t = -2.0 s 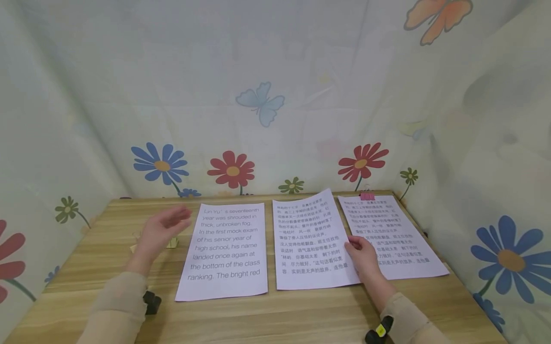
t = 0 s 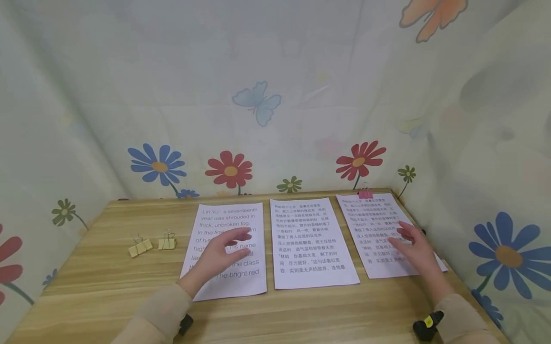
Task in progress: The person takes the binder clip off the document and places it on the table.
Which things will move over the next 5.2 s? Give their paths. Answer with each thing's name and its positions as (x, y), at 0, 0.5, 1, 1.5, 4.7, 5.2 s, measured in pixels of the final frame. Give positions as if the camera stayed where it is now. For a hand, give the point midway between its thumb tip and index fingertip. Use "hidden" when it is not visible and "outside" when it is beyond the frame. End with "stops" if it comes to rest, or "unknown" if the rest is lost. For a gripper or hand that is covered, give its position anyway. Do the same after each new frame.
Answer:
pink binder clip: (365, 194) (365, 194) (365, 194) (365, 194) hidden (368, 181)
left hand: (247, 239) (258, 244) (268, 244) (280, 242) (313, 236) (317, 225)
right hand: (386, 229) (399, 231) (405, 234) (407, 237) unknown

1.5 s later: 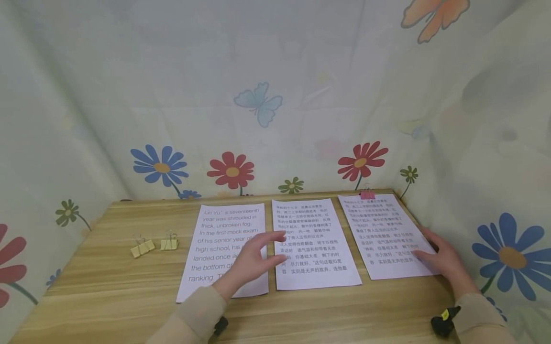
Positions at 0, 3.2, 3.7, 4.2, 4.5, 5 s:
white document with Chinese text: (387, 233) hidden (392, 223) (387, 210) (378, 205) (355, 206)
pink binder clip: (368, 195) hidden (370, 182) (365, 162) (357, 154) (335, 151)
left hand: (282, 243) (315, 236) (319, 226) (317, 210) (311, 198) (302, 180)

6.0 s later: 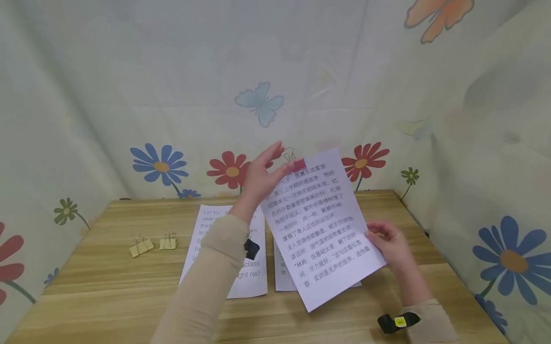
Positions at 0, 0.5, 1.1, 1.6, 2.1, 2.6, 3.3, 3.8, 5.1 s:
white document with Chinese text: (320, 226) (314, 231) (314, 234) (314, 232) (328, 220) (332, 220) (335, 221) (335, 221) (371, 217)
pink binder clip: (295, 165) (289, 171) (289, 174) (286, 171) (272, 167) (263, 200) (233, 229) (198, 238) (155, 260)
left hand: (282, 153) (279, 154) (281, 160) (278, 157) (261, 153) (255, 186) (229, 215) (193, 224) (153, 245)
right hand: (357, 228) (352, 231) (352, 231) (353, 230) (363, 230) (365, 231) (368, 233) (368, 234) (401, 237)

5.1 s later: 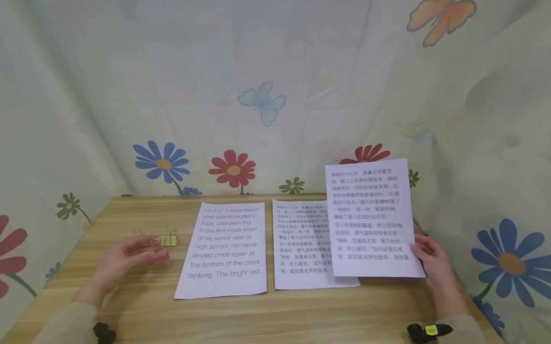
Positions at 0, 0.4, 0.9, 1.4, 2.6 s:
white document with Chinese text: (372, 218) (378, 221) (381, 222) (387, 227) hidden
left hand: (155, 242) (155, 246) (151, 244) (143, 235) unknown
right hand: (401, 237) (406, 240) (410, 242) (416, 244) unknown

